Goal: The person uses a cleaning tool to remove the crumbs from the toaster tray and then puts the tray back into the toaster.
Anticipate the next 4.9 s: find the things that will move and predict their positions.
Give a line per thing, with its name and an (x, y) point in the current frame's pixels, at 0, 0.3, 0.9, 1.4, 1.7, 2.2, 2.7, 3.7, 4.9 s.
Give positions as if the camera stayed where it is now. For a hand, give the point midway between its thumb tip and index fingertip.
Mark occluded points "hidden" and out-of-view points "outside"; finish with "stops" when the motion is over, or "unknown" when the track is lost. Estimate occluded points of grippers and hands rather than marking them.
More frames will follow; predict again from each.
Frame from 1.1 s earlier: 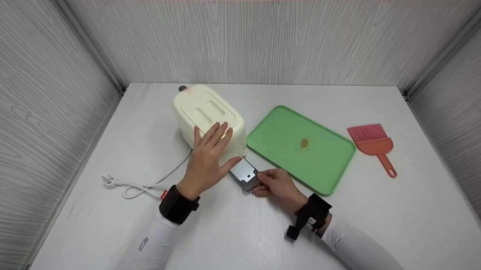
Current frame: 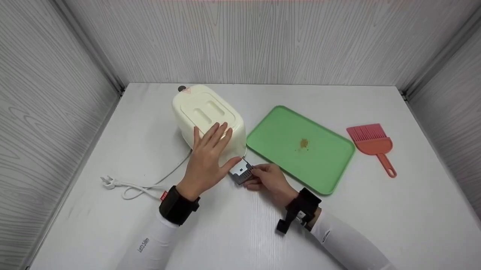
right hand: (247, 167) (245, 166) (242, 164) (240, 160) (238, 159) stops

